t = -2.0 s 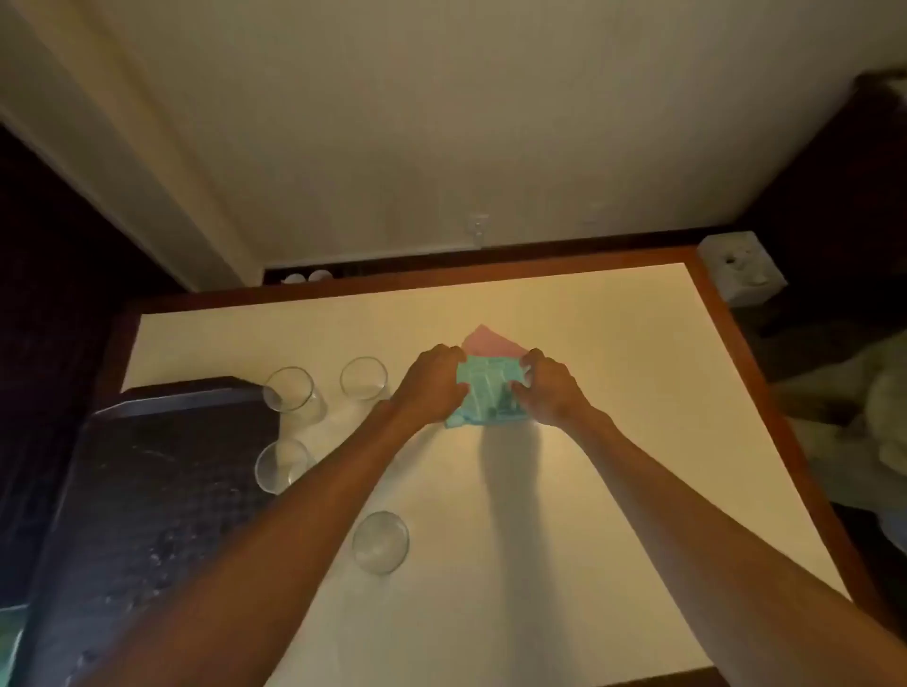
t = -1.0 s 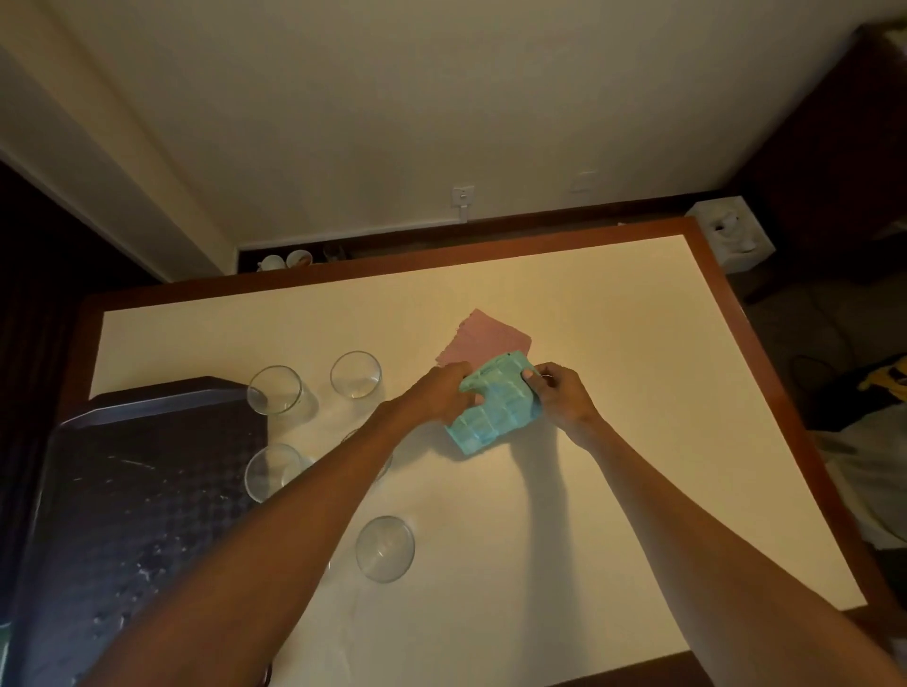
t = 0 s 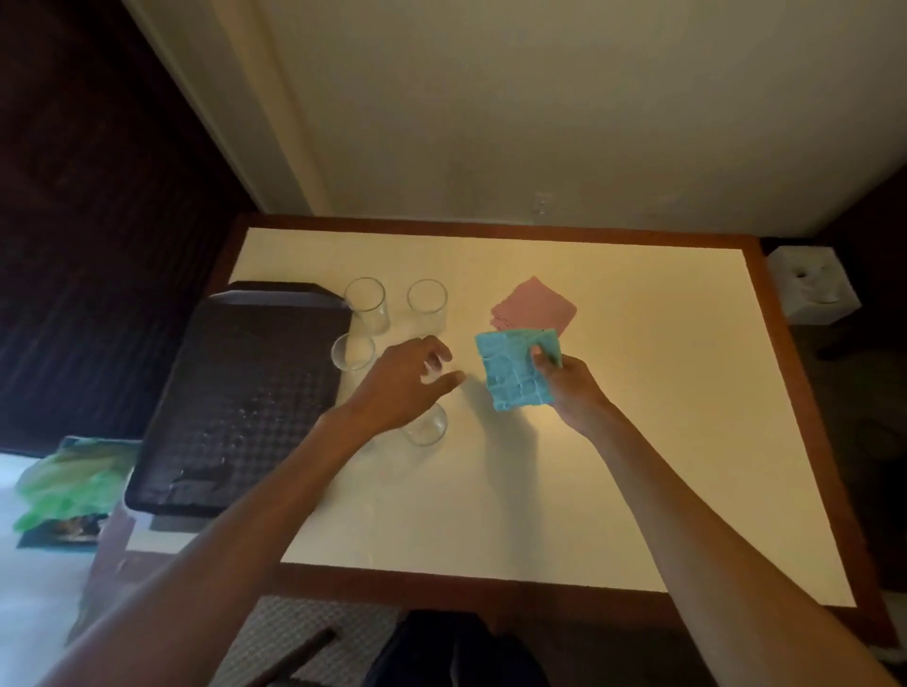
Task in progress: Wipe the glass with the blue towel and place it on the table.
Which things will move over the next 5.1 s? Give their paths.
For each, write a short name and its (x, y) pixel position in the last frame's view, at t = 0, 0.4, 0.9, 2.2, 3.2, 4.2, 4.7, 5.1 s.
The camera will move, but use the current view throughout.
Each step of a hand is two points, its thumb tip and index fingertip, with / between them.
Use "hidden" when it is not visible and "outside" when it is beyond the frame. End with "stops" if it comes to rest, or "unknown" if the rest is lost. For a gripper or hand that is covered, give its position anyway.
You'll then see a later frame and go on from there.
blue towel: (516, 368) (496, 388) (422, 305) (351, 99) (219, 11) (254, 58) (254, 21) (165, 50)
clear drinking glass: (425, 424) (425, 424) (387, 358) (336, 99) (236, 28) (203, 34) (250, 60) (195, 25)
left hand: (462, 377)/(449, 362) (436, 455)/(425, 394) (382, 330)/(375, 287) outside/(334, 43) outside/(250, 6) outside/(232, 5) outside/(250, 7) outside/(186, 6)
right hand: (529, 351)/(522, 364) (512, 372)/(508, 370) (441, 273)/(425, 286) (383, 20)/(305, 59) outside outside/(204, 27) outside (133, 9)/(181, 36)

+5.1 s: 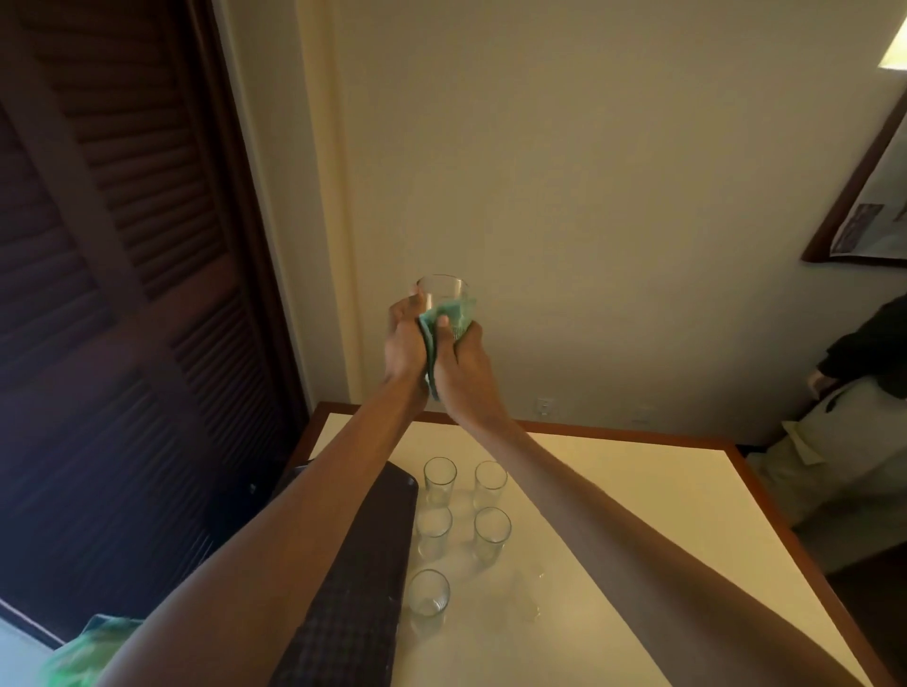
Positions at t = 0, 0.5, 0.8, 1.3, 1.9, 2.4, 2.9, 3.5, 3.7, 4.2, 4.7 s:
blue towel: (441, 331) (455, 336) (460, 308) (438, 346) (461, 320) (455, 296) (437, 292) (427, 311) (435, 285) (423, 290) (424, 337)
clear drinking glass: (444, 319) (450, 322) (460, 310) (435, 323) (450, 321) (454, 324) (436, 303) (430, 303) (439, 315) (424, 294) (423, 305)
left hand: (420, 295)/(434, 309) (433, 276)/(460, 309) (433, 292)/(467, 306) (424, 278)/(436, 303) (446, 267)/(452, 292) (428, 284)/(464, 295) (415, 271)/(447, 288) (419, 266)/(439, 291) (419, 286)/(458, 292) (400, 266)/(440, 283) (408, 249)/(422, 287)
right hand: (444, 320)/(441, 324) (474, 295)/(435, 343) (452, 301)/(461, 300) (458, 300)/(423, 348) (487, 277)/(439, 304) (479, 257)/(461, 291) (436, 277)/(444, 290) (435, 284)/(435, 312) (450, 258)/(453, 285) (429, 270)/(437, 285) (448, 274)/(409, 323)

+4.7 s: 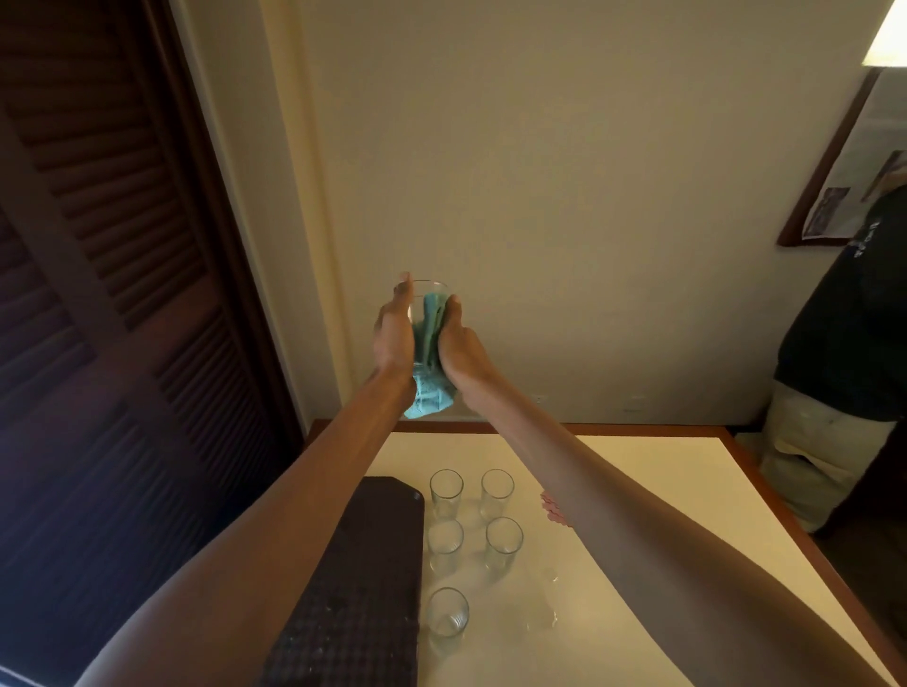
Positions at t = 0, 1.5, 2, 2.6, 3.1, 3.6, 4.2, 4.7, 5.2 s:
blue towel: (429, 358) (454, 343) (465, 351) (456, 347) (448, 336) (435, 336) (438, 331) (440, 330) (450, 346)
clear drinking glass: (427, 326) (427, 327) (426, 326) (414, 322) (413, 311) (404, 313) (407, 311) (408, 307) (416, 321)
left hand: (410, 273)/(422, 306) (412, 288)/(422, 328) (423, 297)/(414, 313) (417, 293)/(409, 307) (396, 273)/(406, 307) (391, 284)/(403, 319) (393, 285)/(407, 319) (391, 279)/(406, 308) (401, 290)/(409, 317)
right hand: (450, 294)/(412, 345) (480, 298)/(454, 325) (463, 313)/(449, 362) (451, 313)/(437, 362) (456, 290)/(440, 327) (446, 287)/(430, 327) (454, 285)/(439, 323) (452, 281)/(438, 321) (455, 298)/(438, 336)

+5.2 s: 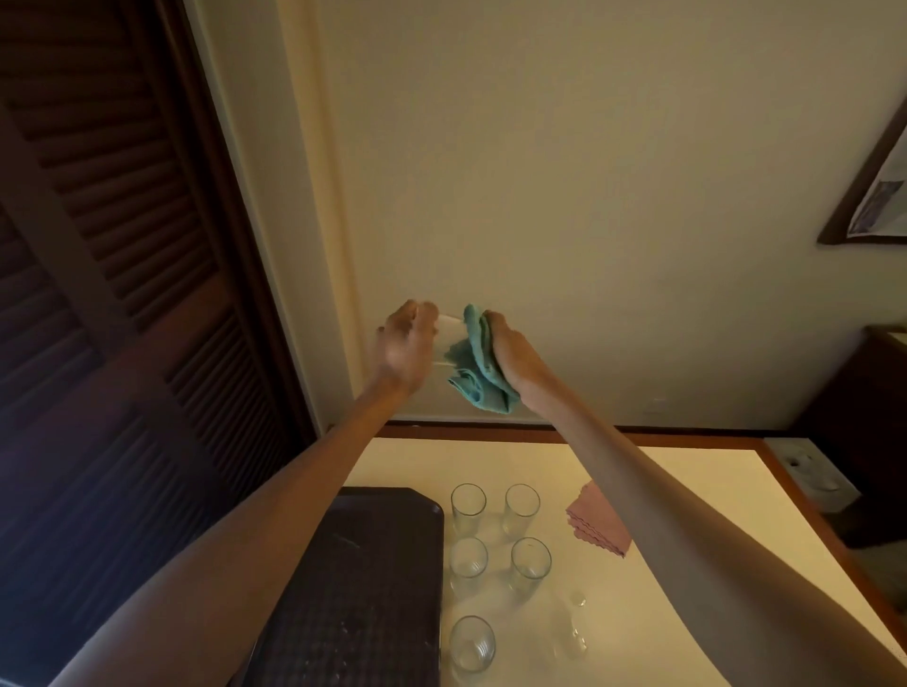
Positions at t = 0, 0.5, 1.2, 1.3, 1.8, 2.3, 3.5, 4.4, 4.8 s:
blue towel: (482, 363) (488, 369) (501, 375) (507, 373) (569, 454) (647, 602) (562, 513) (472, 417) (480, 414)
clear drinking glass: (451, 341) (457, 346) (475, 351) (480, 348) (540, 416) (574, 614) outside stops
left hand: (429, 301)/(436, 330) (450, 311)/(441, 329) (458, 306)/(463, 341) (462, 305)/(472, 343) (534, 382)/(509, 395) (582, 588)/(547, 567) (547, 507)/(537, 512) (427, 416)/(442, 398) (455, 427)/(450, 397)
right hand: (489, 310)/(469, 352) (489, 323)/(474, 362) (516, 324)/(495, 361) (533, 322)/(508, 357) (578, 391)/(559, 438) (649, 532)/(631, 563) (602, 471)/(568, 481) (521, 408)/(524, 383) (504, 431)/(503, 387)

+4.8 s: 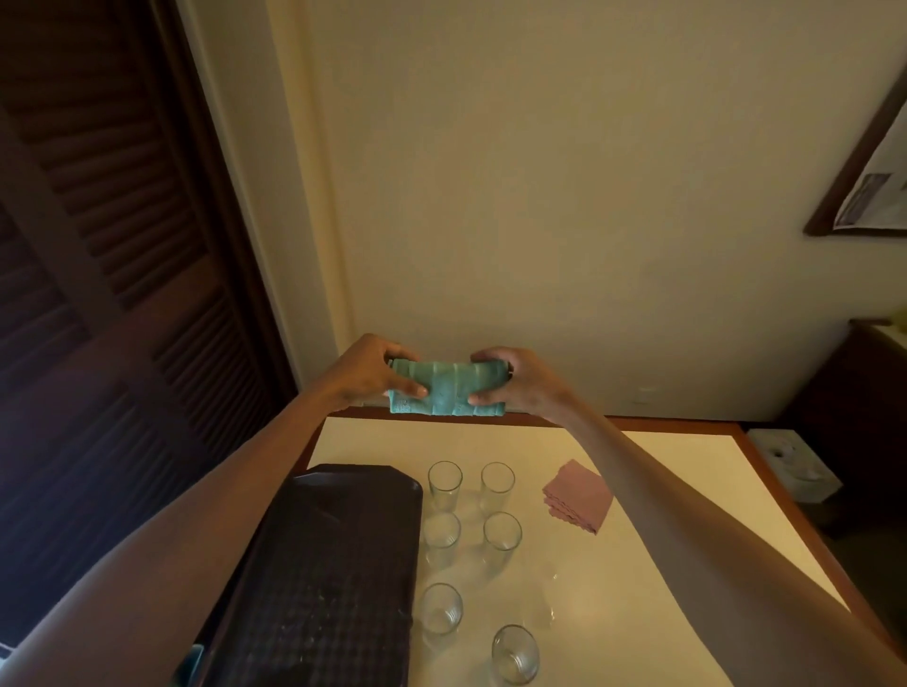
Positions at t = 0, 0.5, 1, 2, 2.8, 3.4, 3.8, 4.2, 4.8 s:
blue towel: (448, 387) (475, 405) (551, 529) (576, 643) (484, 461) (442, 401) (436, 377) (434, 383) (421, 361)
clear drinking glass: (514, 654) (514, 654) (514, 654) (518, 641) (449, 450) (427, 393) (420, 370) (423, 371) (409, 344)
left hand: (422, 398)/(420, 371) (443, 401)/(445, 397) (521, 496)/(521, 489) outside/(521, 625) (458, 483)/(461, 416) (402, 360)/(415, 390) (397, 356)/(419, 378) (398, 331)/(410, 356) (383, 305)/(393, 328)
right hand: (469, 403)/(472, 361) (503, 412)/(511, 414) (540, 519)/(538, 535) (557, 616)/(576, 660) (469, 446)/(469, 451) (449, 380)/(450, 367) (457, 347)/(450, 346) (435, 377)/(450, 378) (426, 345)/(437, 357)

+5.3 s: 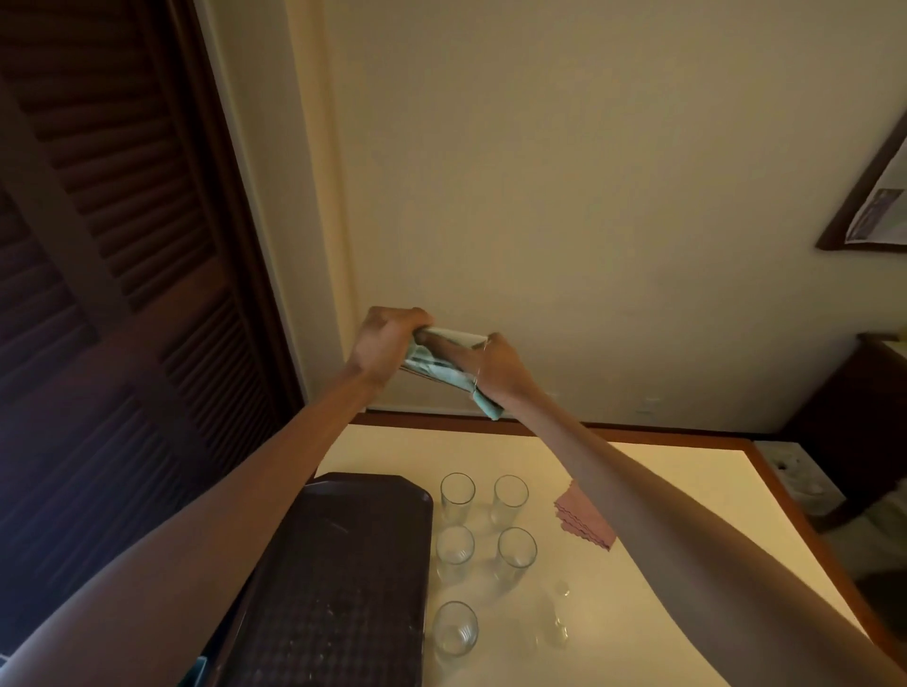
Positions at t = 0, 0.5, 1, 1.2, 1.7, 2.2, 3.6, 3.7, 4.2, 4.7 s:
blue towel: (452, 373) (450, 351) (447, 355) (458, 358) (456, 361) (465, 374) (591, 470) (613, 503) (658, 650) outside
clear drinking glass: (444, 357) (442, 343) (437, 348) (447, 347) (446, 354) (453, 358) (523, 414) (541, 438) (586, 601) (608, 683)
left hand: (427, 316)/(421, 345) (430, 309)/(441, 329) (431, 302)/(441, 328) (435, 307)/(441, 326) (444, 316)/(453, 337) (444, 316)/(455, 331) (518, 387)/(508, 389) (542, 414)/(524, 417) (615, 636)/(592, 591) outside/(614, 663)
right hand: (457, 359)/(466, 365) (466, 316)/(475, 320) (466, 329)/(482, 328) (486, 325)/(482, 321) (476, 326)/(488, 334) (483, 346)/(487, 362) (578, 441)/(581, 470) (603, 472)/(614, 509) (657, 627)/(668, 647) (659, 680)/(666, 684)

